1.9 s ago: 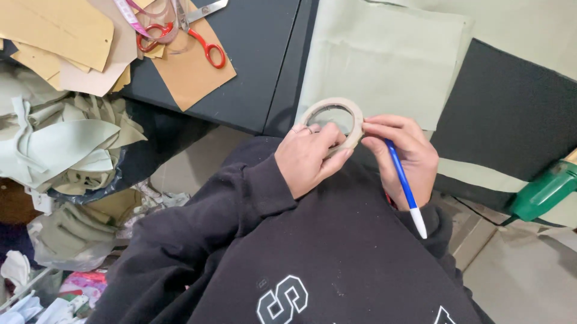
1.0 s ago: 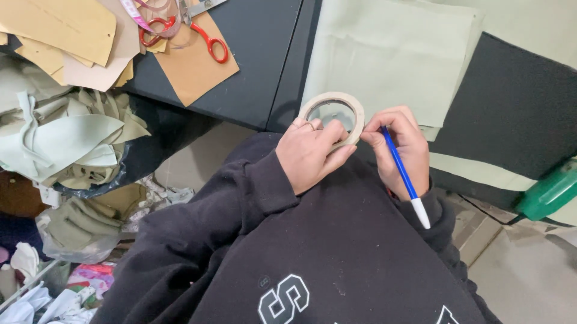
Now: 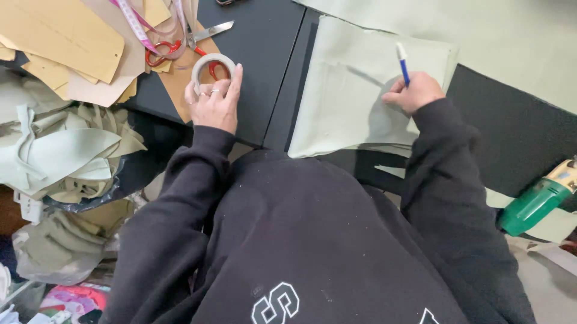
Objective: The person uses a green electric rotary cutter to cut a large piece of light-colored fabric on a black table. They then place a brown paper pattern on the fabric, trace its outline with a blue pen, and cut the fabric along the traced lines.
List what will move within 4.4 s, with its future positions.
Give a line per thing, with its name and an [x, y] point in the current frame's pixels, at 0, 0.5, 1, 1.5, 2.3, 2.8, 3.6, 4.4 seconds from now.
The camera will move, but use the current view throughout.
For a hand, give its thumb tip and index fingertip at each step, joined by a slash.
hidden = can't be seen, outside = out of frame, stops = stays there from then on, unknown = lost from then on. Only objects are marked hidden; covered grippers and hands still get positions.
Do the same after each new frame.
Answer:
masking tape roll: [214, 75] [195, 79] stops
blue pen with white cap: [403, 66] [432, 104] [463, 144] [416, 177] [452, 226] [352, 190] [467, 234] [435, 270]
folded pale green fabric piece: [370, 86] [358, 95] [61, 63] outside outside stops
large pale green fabric sheet: [509, 36] [509, 36] [509, 36] [509, 36] [546, 29] [529, 37] [488, 49] [500, 112]
green electric rotary cutter: [541, 200] [541, 200] [541, 200] [541, 200] [485, 215] [386, 156] [421, 169] [421, 169]
left hand: [234, 93]/[240, 67] [330, 103]/[313, 93] [159, 46]/[187, 31] [0, 28]/outside outside outside outside outside
right hand: [384, 96]/[393, 96] [447, 82]/[460, 89] [426, 128]/[427, 129] [392, 168]/[391, 177] [447, 216]/[471, 227] [358, 174]/[389, 168] [469, 236]/[473, 239] [440, 273]/[441, 272]

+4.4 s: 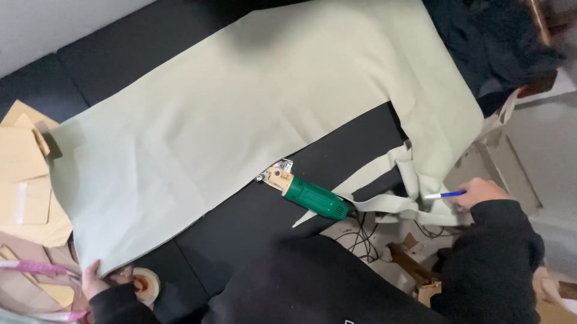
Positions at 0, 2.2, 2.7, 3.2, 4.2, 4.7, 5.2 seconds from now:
blue pen with white cap: [451, 194] outside outside [499, 9] [477, 10] [445, 33] [394, 68]
large pale green fabric sheet: [266, 117] [155, 52] [81, 54] [221, 78] [242, 112] [208, 92] [160, 280]
left hand: [98, 259]/[105, 249] outside outside [88, 229]/[87, 233] [31, 114]/outside outside [183, 236]/[157, 224]
right hand: [455, 195]/[460, 189] outside unknown

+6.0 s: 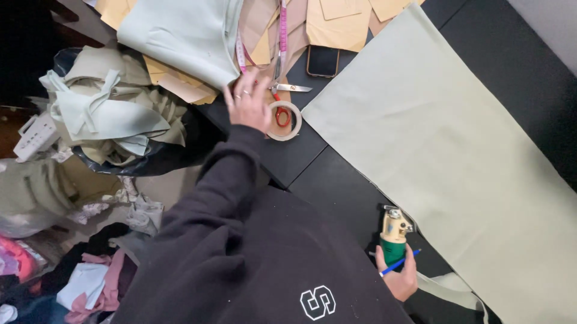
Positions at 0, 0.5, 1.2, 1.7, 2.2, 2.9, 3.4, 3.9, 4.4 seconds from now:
blue pen with white cap: [398, 264] [366, 227] [339, 191] [322, 172] [332, 156] [290, 50] [288, 33] [281, 30] outside
folded pale green fabric piece: [185, 36] [182, 38] [93, 1] outside stops
green electric rotary cutter: [394, 241] [344, 207] [315, 183] [299, 153] stops
large brown paper trouser pattern: hidden hidden hidden hidden hidden hidden hidden [238, 14] outside
pink measuring tape: [261, 40] [261, 40] [261, 40] [261, 40] [252, 33] [227, 15] [227, 15] outside outside
left hand: [264, 105]/[266, 80] [157, 39]/[153, 53] [164, 16]/outside [228, 1]/outside [216, 7]/outside [252, 28]/[250, 10] [239, 37]/[238, 23] outside [177, 1]/outside
right hand: [380, 247]/[408, 246] [353, 211]/[365, 200] [333, 170]/[336, 163] [317, 149]/[318, 141] [324, 131]/[321, 125] [274, 42]/[269, 33] [272, 23]/[277, 16] [265, 26]/[270, 15] outside

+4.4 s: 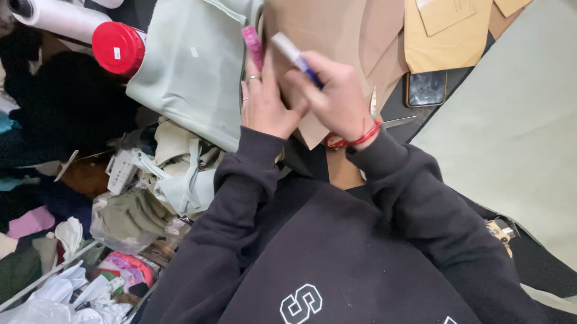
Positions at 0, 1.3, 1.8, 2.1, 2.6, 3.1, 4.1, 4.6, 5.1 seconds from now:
blue pen with white cap: [305, 67] [321, 138] [432, 187] [550, 230] hidden hidden outside hidden hidden
large brown paper trouser pattern: [311, 45] [261, 51] [430, 93] [568, 138] outside hidden [550, 202] outside outside
pink measuring tape: [253, 45] hidden hidden [331, 76] stops
left hand: [304, 96]/[262, 46] [275, 108]/[268, 84] [379, 128]/[369, 116] [527, 233]/[538, 214] [554, 229]/[546, 223] [488, 181]/[483, 181] [488, 100]/[486, 82] [506, 62]/[506, 55] [485, 91]/[495, 88]
right hand: [292, 69]/[295, 61] [326, 137]/[318, 114] [435, 195]/[445, 180] [520, 258]/[529, 219] outside outside outside unknown

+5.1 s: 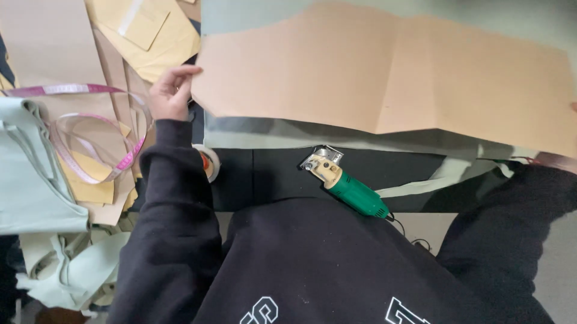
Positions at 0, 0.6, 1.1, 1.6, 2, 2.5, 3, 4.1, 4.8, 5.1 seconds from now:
blue pen with white cap: hidden [474, 103] [466, 110] [557, 195] outside [544, 119] outside [496, 92] [462, 80] [437, 71]
large pale green fabric sheet: [469, 14] [469, 14] [469, 14] [469, 14] [469, 14] [469, 14] [524, 28] [186, 45] stops
large brown paper trouser pattern: [388, 76] [326, 103] [325, 110] [335, 71] [335, 71] [335, 71] [335, 71] [335, 71] [289, 85] [251, 96]
left hand: [188, 81]/[190, 73] [197, 148]/[182, 134] [205, 146]/[191, 142] [235, 127]/[227, 109] [417, 168]/[423, 157] [542, 150]/[543, 128] [529, 114]/[520, 106] [367, 131]/[364, 123] [251, 141]/[253, 132] [210, 137]/[212, 131]

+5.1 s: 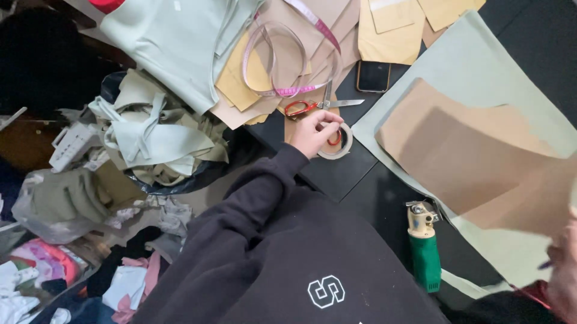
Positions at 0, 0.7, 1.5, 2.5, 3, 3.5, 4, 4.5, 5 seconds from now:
blue pen with white cap: [545, 264] [483, 187] [522, 130] [487, 146] [438, 223] [417, 231] [445, 225] [481, 198] [477, 199]
green electric rotary cutter: [424, 245] [424, 245] [424, 245] [424, 245] [416, 219] [393, 225] [393, 232] stops
large brown paper trouser pattern: [482, 167] [448, 115] [485, 40] [377, 9] [377, 9] [377, 9] [377, 9] [377, 9] hidden
yellow paper pattern: [242, 76] [242, 76] [242, 76] [242, 76] [242, 76] [242, 76] [221, 56] outside [415, 125]
left hand: [337, 127]/[340, 123] [342, 131]/[344, 128] [338, 137]/[340, 135] [331, 135]/[330, 135] [338, 137]/[329, 136] [257, 93]/[252, 86] [207, 63]/[190, 33] outside [417, 223]/[435, 192]
right hand: [548, 225]/[552, 212] [473, 173]/[470, 179] [523, 106]/[540, 102] [497, 136]/[462, 135] [429, 212]/[432, 207] [388, 223]/[405, 217] [428, 213]/[438, 206] [466, 185]/[467, 180] [469, 181]/[475, 178]

